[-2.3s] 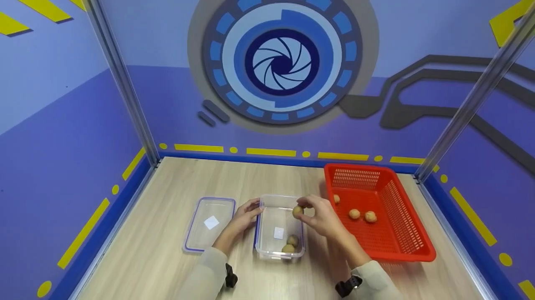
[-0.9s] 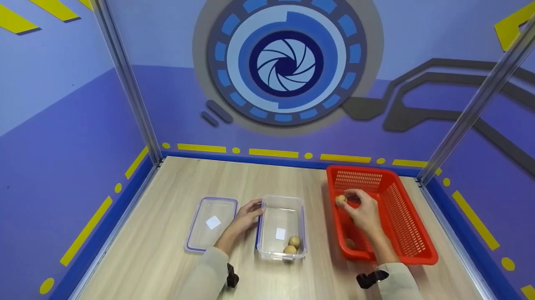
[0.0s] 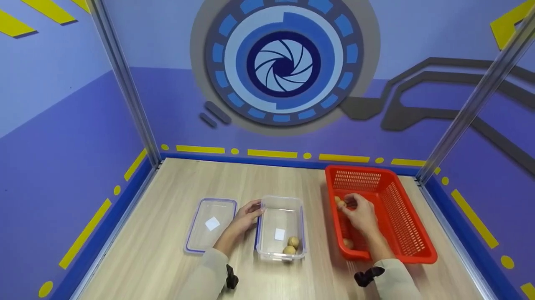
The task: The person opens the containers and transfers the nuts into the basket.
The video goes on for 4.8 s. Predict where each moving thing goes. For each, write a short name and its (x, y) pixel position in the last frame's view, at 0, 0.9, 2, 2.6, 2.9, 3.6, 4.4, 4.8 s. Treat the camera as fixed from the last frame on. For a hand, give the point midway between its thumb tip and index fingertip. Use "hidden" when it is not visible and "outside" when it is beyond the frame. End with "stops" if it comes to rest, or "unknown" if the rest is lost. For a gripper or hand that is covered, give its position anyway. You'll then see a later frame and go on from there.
right hand: (344, 204) (346, 202) (301, 221) (292, 236) stops

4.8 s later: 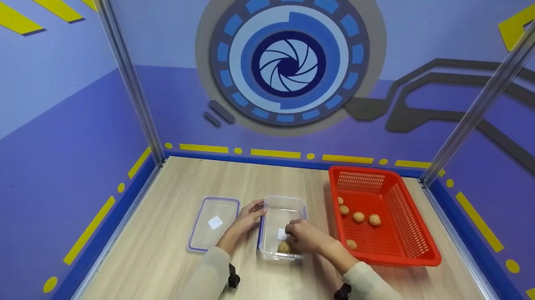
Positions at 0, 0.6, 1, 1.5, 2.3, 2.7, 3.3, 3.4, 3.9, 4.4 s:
light brown walnut: (291, 239) (297, 230) (315, 216) (341, 202) (349, 202) (351, 203) (348, 206) (348, 206) (357, 224) (357, 224)
right hand: (292, 239) (298, 231) (315, 218) (342, 203) (353, 202) (353, 203) (351, 204) (351, 205) (350, 205) (344, 203)

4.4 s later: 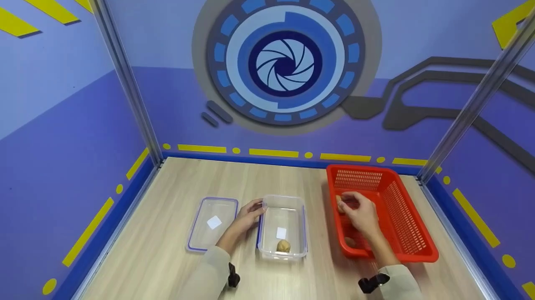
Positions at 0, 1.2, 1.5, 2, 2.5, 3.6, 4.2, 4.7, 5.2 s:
right hand: (342, 201) (291, 223) (287, 232) (284, 242) (284, 244) (285, 247) (285, 247) (284, 246) (285, 241)

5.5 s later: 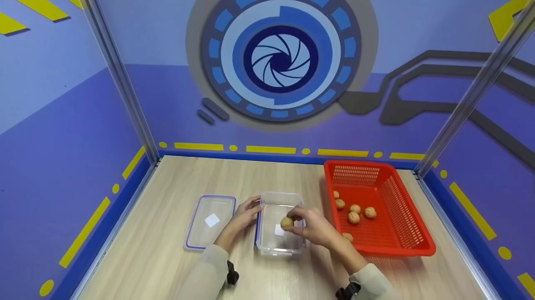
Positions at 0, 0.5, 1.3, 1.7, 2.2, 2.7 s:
light brown walnut: (287, 223) (312, 204) (342, 194) (345, 197) (343, 202) (342, 204)
right hand: (289, 227) (314, 208) (346, 197) (349, 200) (347, 204) (347, 206)

